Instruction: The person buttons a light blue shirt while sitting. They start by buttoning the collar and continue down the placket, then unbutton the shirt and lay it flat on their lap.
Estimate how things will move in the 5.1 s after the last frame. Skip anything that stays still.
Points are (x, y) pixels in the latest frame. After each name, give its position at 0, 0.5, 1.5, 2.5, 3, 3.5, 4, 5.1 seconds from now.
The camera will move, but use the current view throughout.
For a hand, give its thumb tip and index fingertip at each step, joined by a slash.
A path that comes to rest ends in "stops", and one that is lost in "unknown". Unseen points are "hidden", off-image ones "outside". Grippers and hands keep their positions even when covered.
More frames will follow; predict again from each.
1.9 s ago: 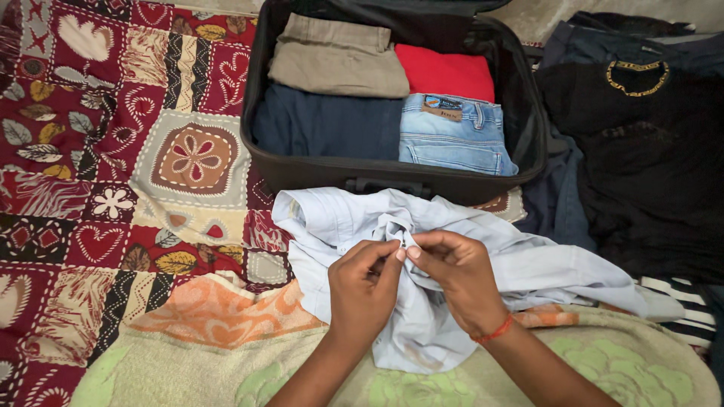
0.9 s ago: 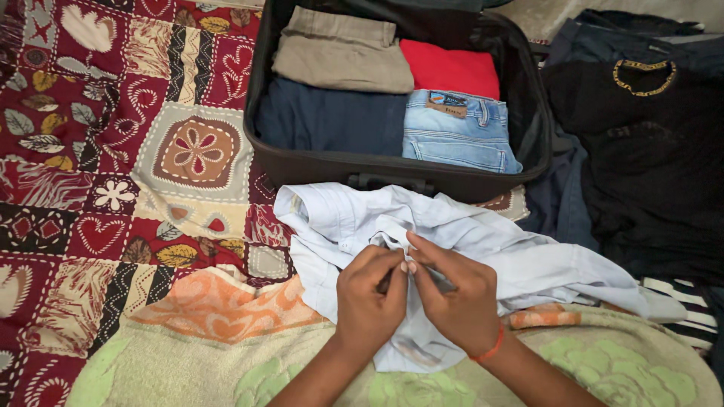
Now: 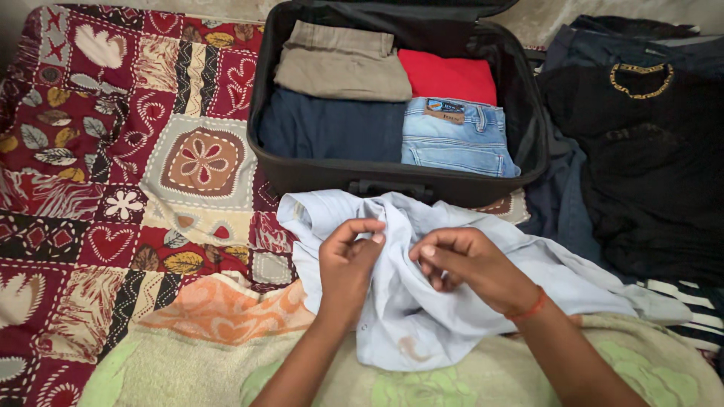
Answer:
light blue button-up shirt: (419, 283) (427, 277) (436, 280) (425, 280) stops
left hand: (381, 240)/(382, 230) (371, 241)/(367, 212) (408, 260)/(406, 260) (407, 257)/(405, 245) (408, 257)/(405, 242) (406, 259)/(405, 242) (407, 261)/(407, 239) (406, 257)/(405, 235)
right hand: (426, 251)/(414, 263) (437, 232)/(430, 234) (422, 253)/(428, 245) (420, 256)/(416, 247) (415, 258)/(412, 245) (415, 259)/(413, 251) (418, 259)/(410, 248) (417, 256)/(412, 244)

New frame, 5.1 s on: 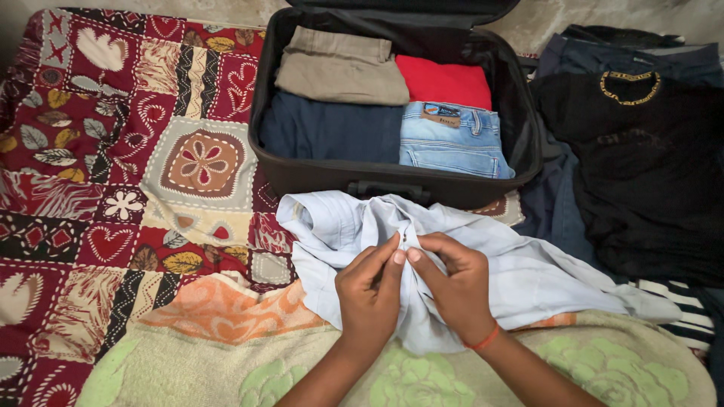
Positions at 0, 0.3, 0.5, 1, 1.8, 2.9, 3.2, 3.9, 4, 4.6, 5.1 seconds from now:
left hand: (401, 255)/(399, 233) (402, 255)/(402, 234) (402, 257)/(403, 236) (392, 248)/(394, 226) (363, 228)/(364, 198) (389, 246)/(387, 244) (389, 247)/(386, 238) (392, 245)/(390, 243) (393, 246)/(390, 241) (394, 246)/(389, 241) (396, 251)/(395, 242)

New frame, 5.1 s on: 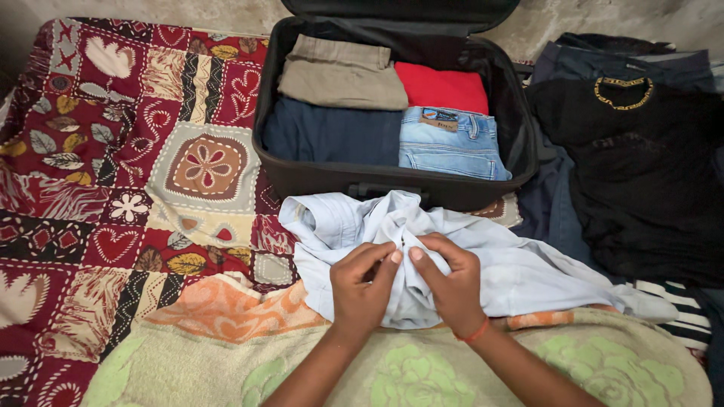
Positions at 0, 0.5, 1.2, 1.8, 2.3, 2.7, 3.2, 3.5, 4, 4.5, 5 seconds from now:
light blue button-up shirt: (412, 275) (412, 270) (420, 254) (429, 265) (422, 262) (436, 247) (462, 251) (446, 298) (424, 288) (442, 280) (430, 323)
left hand: (398, 253)/(396, 245) (405, 267)/(403, 260) (332, 226)/(335, 222) (457, 378)/(470, 344) (314, 248)/(311, 223) (392, 253)/(388, 224) (354, 243)/(359, 230) (345, 189)/(342, 177) (390, 271)/(365, 238) (370, 315)/(364, 309) (328, 164)/(377, 135)
right hand: (412, 253)/(405, 247) (415, 264)/(414, 255) (410, 305)/(400, 295) (372, 300)/(365, 275) (322, 248)/(332, 237) (422, 167)/(403, 167) (496, 135)/(487, 134) (462, 195)/(460, 159) (435, 164)/(424, 170) (510, 134)/(507, 138) (415, 292)/(401, 269)

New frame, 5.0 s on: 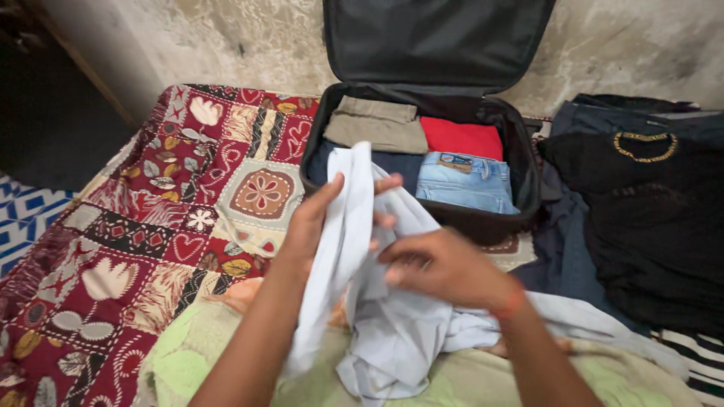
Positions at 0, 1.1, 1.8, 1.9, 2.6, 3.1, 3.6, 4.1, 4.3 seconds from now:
left hand: (333, 176)/(371, 163) (374, 243)/(377, 230) (351, 229)/(366, 218) (357, 234)/(369, 222) (372, 238)/(378, 237) (368, 235)/(373, 236) stops
right hand: (390, 278)/(387, 266) (396, 227)/(392, 188) (402, 225)/(392, 233) (407, 215)/(395, 221) (399, 243)/(395, 226) (384, 227)/(385, 223) (378, 243)/(379, 235) stops

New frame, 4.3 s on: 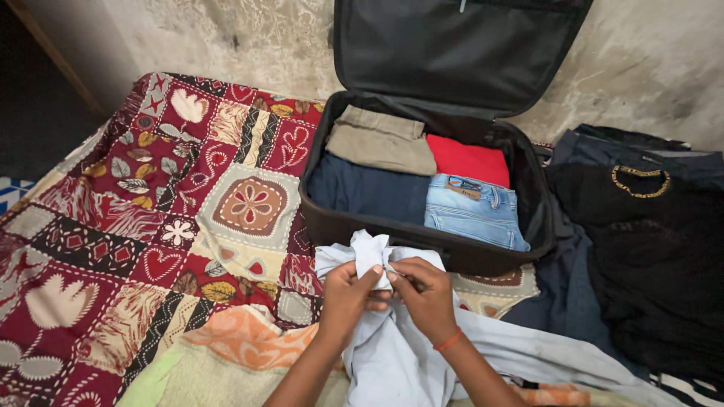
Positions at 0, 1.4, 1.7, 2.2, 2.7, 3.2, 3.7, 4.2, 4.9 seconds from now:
left hand: (378, 267)/(384, 270) (371, 277)/(377, 278) (373, 277)/(376, 280) (367, 273)/(375, 274) (365, 268)/(374, 270) (370, 269)/(376, 271) (373, 273)/(379, 273) (379, 281)/(381, 284) (384, 289)/(387, 290)
right hand: (391, 277)/(389, 268) (387, 296)/(375, 284) (385, 294)/(374, 283) (382, 286)/(378, 271) (394, 273)/(388, 273) (384, 280)/(384, 272) (385, 281)/(383, 272) (383, 286)/(380, 277) (387, 293)/(385, 289)

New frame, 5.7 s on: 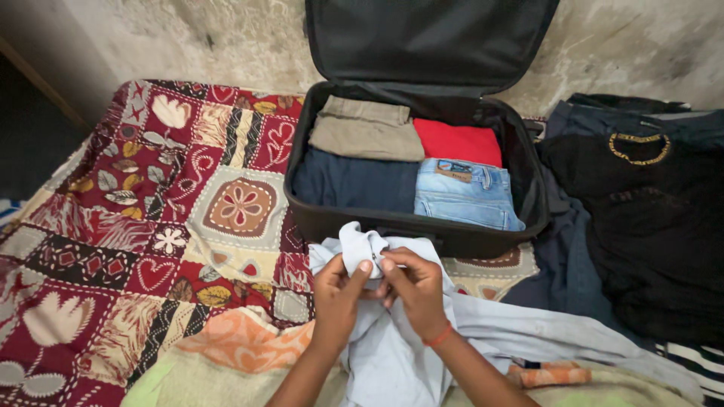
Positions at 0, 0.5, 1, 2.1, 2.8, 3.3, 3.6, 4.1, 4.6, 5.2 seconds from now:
light blue button-up shirt: (394, 333) (397, 325) (402, 326) (402, 328) (401, 326) (400, 326) (399, 329) (398, 323) (401, 328) (419, 329)
left hand: (365, 260)/(372, 255) (373, 260)/(376, 257) (380, 263)/(382, 265) (381, 268)/(382, 271) (378, 261)/(382, 264) (365, 251)/(375, 254) (363, 250)/(374, 249) (303, 224)/(296, 215) (217, 229)/(208, 224) (366, 305)/(377, 280)
right hand: (387, 264)/(379, 258) (393, 256)/(386, 254) (396, 259)/(387, 256) (392, 262)/(378, 261) (375, 264)/(374, 271) (375, 264)/(376, 249) (389, 251)/(382, 252) (367, 279)/(375, 255) (388, 283)/(394, 261) (356, 389)/(330, 382)

